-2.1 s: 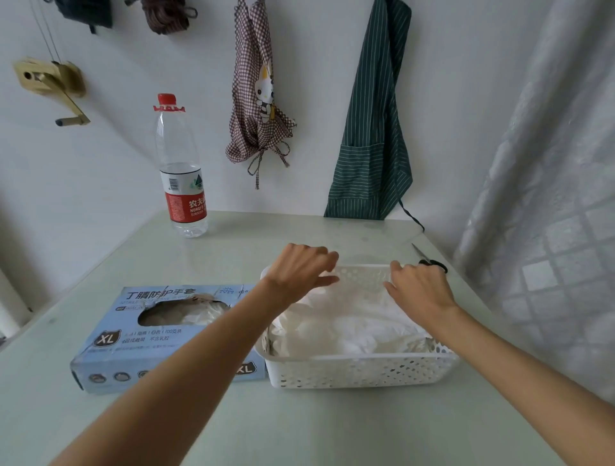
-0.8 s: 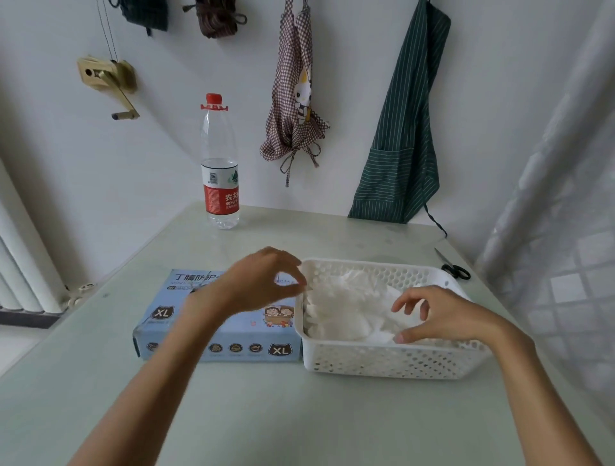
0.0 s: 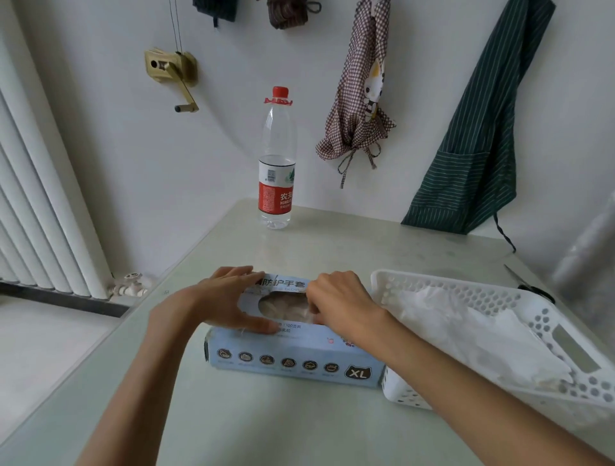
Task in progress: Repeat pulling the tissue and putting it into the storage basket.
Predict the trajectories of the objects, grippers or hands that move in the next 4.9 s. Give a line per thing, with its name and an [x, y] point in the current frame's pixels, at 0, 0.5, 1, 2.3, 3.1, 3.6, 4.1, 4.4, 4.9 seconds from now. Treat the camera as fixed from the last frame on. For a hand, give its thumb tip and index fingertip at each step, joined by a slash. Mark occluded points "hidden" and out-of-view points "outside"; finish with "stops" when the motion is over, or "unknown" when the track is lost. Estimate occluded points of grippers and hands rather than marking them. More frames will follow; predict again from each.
white disposable glove: [300, 308] [306, 291] [325, 290] [350, 276] [472, 272] [508, 264] [444, 212] [461, 311] [474, 337]
left hand: [276, 327]/[265, 268] [294, 309]/[294, 255] [276, 287]/[276, 283] [293, 283]/[296, 265] [454, 250]/[447, 230] [452, 230]/[457, 247] [384, 161]/[398, 173] [442, 255]/[441, 253] [483, 295]/[471, 268]
right hand: [326, 303]/[324, 309] [300, 279]/[308, 278] [324, 266]/[332, 264] [354, 232]/[350, 236] [475, 186]/[451, 194] [564, 203]/[545, 215] [532, 170]/[514, 203] [520, 291]/[539, 324] [542, 312]/[534, 302]

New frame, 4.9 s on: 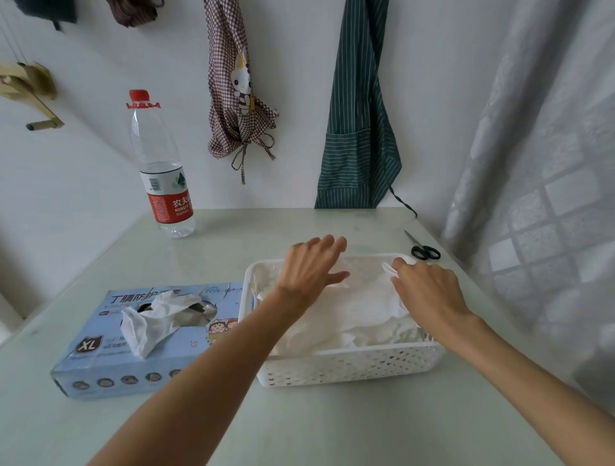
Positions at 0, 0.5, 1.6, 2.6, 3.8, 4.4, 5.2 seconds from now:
white disposable glove: [351, 306] [329, 307] [313, 309] [320, 310] [339, 310] [332, 310] [332, 310]
white disposable glove: [156, 322] [156, 322] [156, 322] [156, 322] [156, 322] [148, 325] [173, 292]
left hand: [351, 265]/[341, 242] [303, 322]/[311, 294] [297, 297]/[293, 294] [306, 311]/[319, 266] [302, 336]/[307, 285] [125, 308]/[157, 299] [172, 283]/[179, 271]
right hand: [400, 270]/[397, 262] [355, 316]/[353, 280] [328, 275]/[328, 274] [337, 310]/[312, 284] [392, 329]/[352, 285] [168, 300]/[159, 300] [186, 308]/[178, 275]

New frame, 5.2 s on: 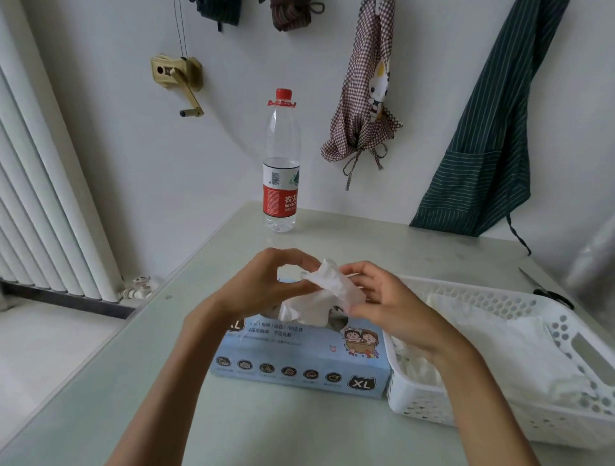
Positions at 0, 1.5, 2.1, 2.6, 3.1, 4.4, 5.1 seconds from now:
white disposable glove: [322, 291] [386, 250] [514, 226] [492, 252] [472, 340] [475, 349] [464, 346]
left hand: [321, 282]/[326, 271] [347, 229]/[357, 247] [446, 202]/[449, 230] [421, 181]/[414, 191] [466, 284]/[447, 280] [463, 383]/[445, 303] [424, 344]/[413, 335]
right hand: [335, 311]/[329, 275] [442, 185]/[445, 214] [579, 127]/[559, 147] [588, 175]/outside [551, 305]/[549, 318] [515, 393]/[501, 327] [486, 390]/[485, 385]

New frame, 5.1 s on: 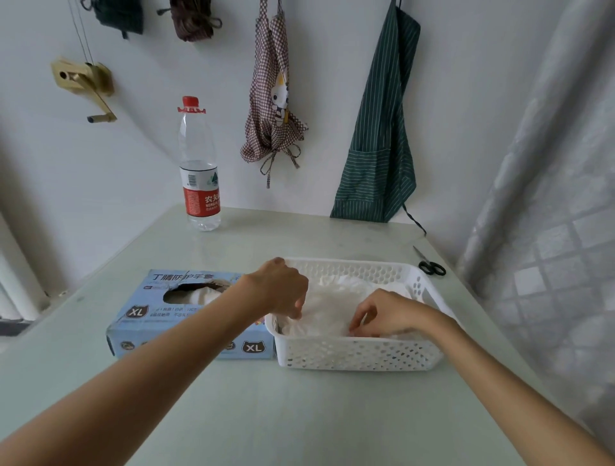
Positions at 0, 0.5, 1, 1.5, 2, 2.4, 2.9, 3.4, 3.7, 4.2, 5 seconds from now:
white disposable glove: [334, 307] [358, 306] [358, 306] [358, 306] [358, 306] [358, 306] [358, 306] [358, 306] [358, 306] [358, 306] hidden
white disposable glove: [204, 295] [204, 295] [201, 297] [197, 280] [198, 278] [201, 272] [212, 264] [226, 259] [244, 237] [352, 205] [341, 268]
left hand: [305, 310]/[301, 305] [188, 280]/[191, 272] [191, 313]/[194, 269] [210, 276]/[218, 253] [177, 265]/[187, 258] [196, 253]/[198, 253] [195, 237]/[205, 247] [199, 234]/[208, 245] [220, 212]/[225, 225] [323, 201]/[324, 219] [319, 209]/[317, 207]
right hand: [347, 338]/[348, 335] [268, 281]/[265, 284] [227, 284]/[232, 284] [205, 253]/[209, 256] [218, 274]/[229, 271] [217, 255]/[213, 249] [238, 250]/[236, 237] [269, 217]/[266, 222] [288, 180]/[285, 183] [370, 120]/[371, 125] [405, 223]/[404, 228]

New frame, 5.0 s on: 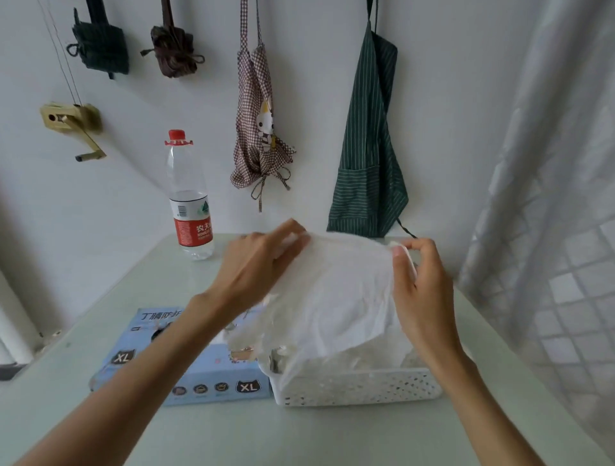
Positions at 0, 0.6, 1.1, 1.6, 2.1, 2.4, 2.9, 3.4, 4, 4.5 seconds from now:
white disposable glove: [332, 298] [343, 334] [353, 334] [347, 333] [323, 339] stops
white disposable glove: [194, 334] [194, 334] [194, 334] [194, 334] [194, 334] [194, 334] [190, 333] [178, 319] [188, 314] [208, 305]
left hand: [305, 237]/[304, 234] [344, 294]/[340, 277] [322, 343]/[324, 303] [318, 362]/[307, 305] [296, 350]/[290, 348] [263, 311]/[276, 306] [174, 356]/[183, 296] [183, 355]/[186, 302] [189, 284]/[197, 283] [178, 279]/[191, 291]
right hand: [395, 246]/[395, 251] [417, 304]/[406, 270] [384, 304]/[376, 282] [387, 352]/[385, 303] [363, 333]/[361, 319] [326, 329]/[322, 310] [206, 321]/[216, 311] [200, 282]/[206, 282] [211, 297]/[215, 293] [252, 273]/[247, 273]

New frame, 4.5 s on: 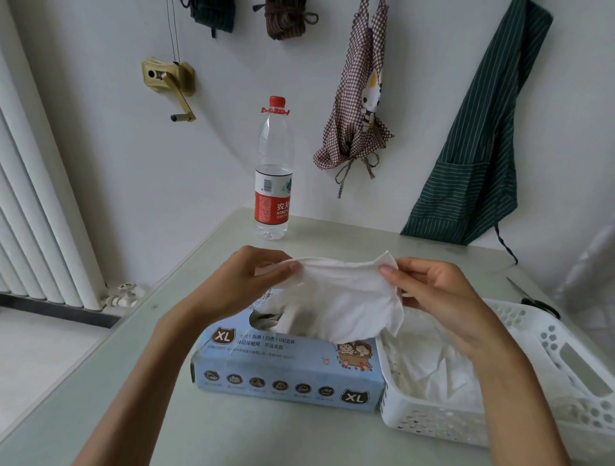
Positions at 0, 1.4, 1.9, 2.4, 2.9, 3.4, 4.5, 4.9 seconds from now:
white disposable glove: [336, 298] [506, 279] [463, 350] [468, 356] [468, 356] [474, 359] [490, 366] [490, 366]
left hand: [299, 261]/[303, 275] [400, 210]/[403, 218] [455, 292]/[431, 293] [444, 288]/[448, 278] [417, 362]/[440, 363] [417, 380]/[425, 370] [414, 356]/[408, 324] [414, 329]/[400, 321]
right hand: [381, 268]/[371, 266] [583, 193]/[563, 213] [537, 315]/[536, 323] [527, 332]/[528, 319] [528, 351]/[513, 334] [515, 399]/[507, 331] [530, 385]/[509, 339] [469, 340]/[439, 340]

